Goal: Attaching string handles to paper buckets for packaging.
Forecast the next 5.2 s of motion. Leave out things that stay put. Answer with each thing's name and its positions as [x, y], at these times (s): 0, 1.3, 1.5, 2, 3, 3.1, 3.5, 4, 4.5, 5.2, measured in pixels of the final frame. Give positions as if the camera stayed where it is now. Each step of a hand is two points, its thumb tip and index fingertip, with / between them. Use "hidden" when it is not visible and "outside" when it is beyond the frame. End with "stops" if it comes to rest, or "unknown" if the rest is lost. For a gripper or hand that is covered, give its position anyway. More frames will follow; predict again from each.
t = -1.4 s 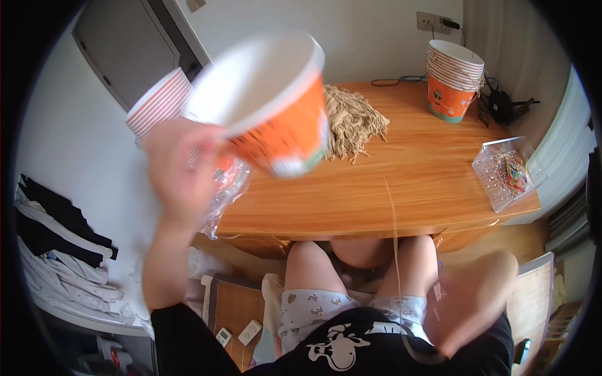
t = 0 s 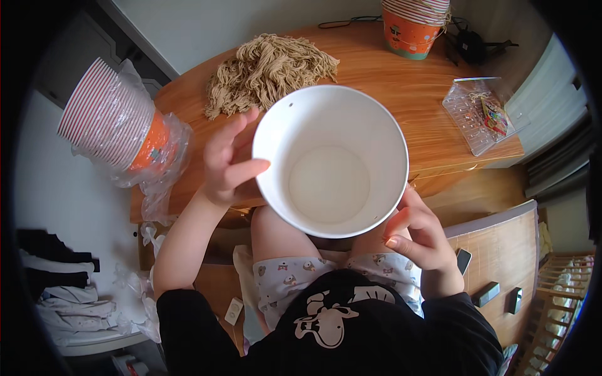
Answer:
orange paper bucket with white interior: [330, 162] [331, 148] stops
piece of tan string: hidden hidden hidden [407, 332] [329, 244] [331, 254] [342, 244] [343, 241] [328, 216] [319, 198]
left hand: [265, 169]/[263, 156] [214, 232]/[194, 224] [224, 227]/[202, 220] [235, 256]/[247, 220] [293, 249]/[288, 260] [308, 262]/[302, 271] [341, 248]/[346, 253] [337, 246]/[337, 242] [328, 230]/[319, 233] [325, 202]/[313, 214]

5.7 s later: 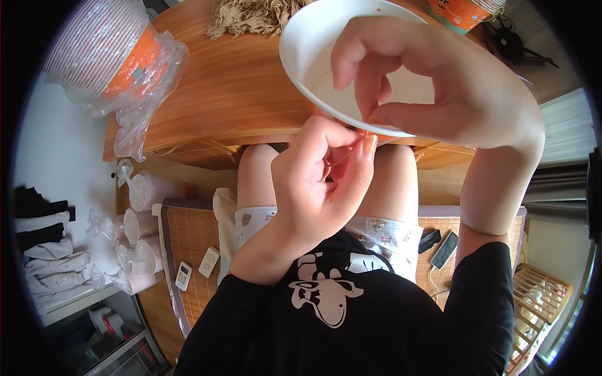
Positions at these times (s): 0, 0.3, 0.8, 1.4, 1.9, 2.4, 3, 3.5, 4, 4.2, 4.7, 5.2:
orange paper bucket with white interior: [365, 72] [371, 69] [371, 69] [385, 65] [380, 64] [370, 61] stops
piece of tan string: [369, 133] [393, 141] [359, 144] [357, 167] [351, 144] [348, 144] [343, 140] [344, 129] [352, 139] [349, 146] [345, 139] [352, 132]
left hand: [370, 147]/[353, 152] [363, 164]/[356, 157] [351, 162]/[361, 152] [354, 161]/[358, 142] [352, 165]/[357, 149] [336, 161]/[341, 147] [341, 146]/[335, 135] [337, 141]/[330, 133] [338, 153]/[334, 142] [335, 154]/[332, 143] [327, 145]/[326, 129] [341, 142]/[334, 136]
right hand: [386, 114]/[346, 94] [427, 151]/[418, 141] [339, 167]/[368, 161] [350, 209]/[362, 202] [356, 174]/[382, 181] [352, 169]/[382, 170] [358, 163]/[368, 150] [361, 168]/[369, 159] [354, 151]/[363, 133] [357, 158]/[360, 137] [363, 153]/[368, 142] [368, 142]/[378, 132]

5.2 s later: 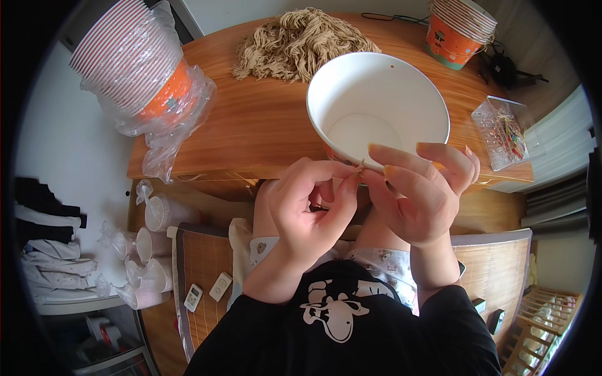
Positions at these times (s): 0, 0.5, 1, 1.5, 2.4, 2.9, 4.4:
piece of tan string: [361, 169] [358, 177] [359, 174] [360, 178] [357, 178] [357, 176] [370, 197]
left hand: [353, 178]/[347, 173] [349, 179]/[345, 177] [345, 173]/[345, 166] [353, 176]/[347, 175] [349, 171]/[344, 170] [349, 175]/[341, 176] [365, 172]/[378, 159]
right hand: [373, 177]/[380, 169] [366, 180]/[371, 168] [368, 186]/[373, 170] [367, 182]/[369, 171] [370, 178]/[367, 168] [363, 179]/[369, 165] [366, 192]/[389, 194]

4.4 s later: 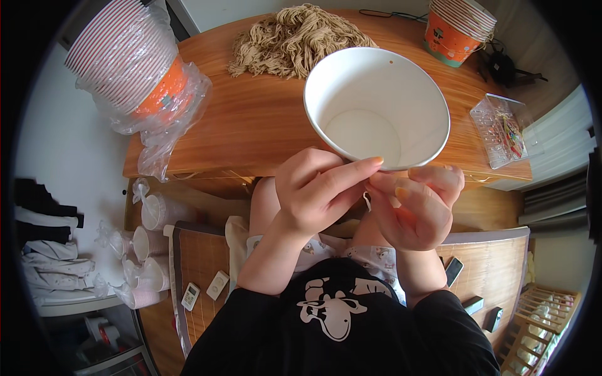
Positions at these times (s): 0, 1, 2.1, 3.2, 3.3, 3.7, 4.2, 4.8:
orange paper bucket with white interior: [375, 110] [375, 110] [374, 109] [329, 104] stops
piece of tan string: [367, 196] [378, 183] [388, 209] [334, 111] [332, 112] [298, 110] [403, 157] [362, 163]
left hand: [361, 170]/[375, 156] [365, 167]/[373, 154] [347, 169]/[338, 167] [385, 227]/[392, 225] [382, 219]/[391, 216] [299, 186]/[325, 179] [318, 200]/[336, 194] [337, 173]/[340, 169]
right hand: [363, 190]/[386, 192] [352, 212]/[412, 187] [452, 268]/[467, 253] [347, 161]/[362, 156] [336, 162]/[352, 158] [292, 165]/[306, 148] [427, 133]/[426, 107] [364, 135]/[347, 129]

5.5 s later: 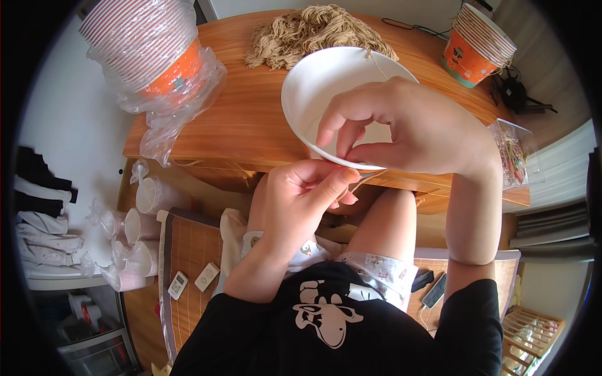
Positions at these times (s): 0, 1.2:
piece of tan string: [369, 177] [341, 181]
left hand: [350, 173]/[353, 174] [322, 168]/[310, 159]
right hand: [354, 153]/[335, 140] [332, 139]/[318, 103]

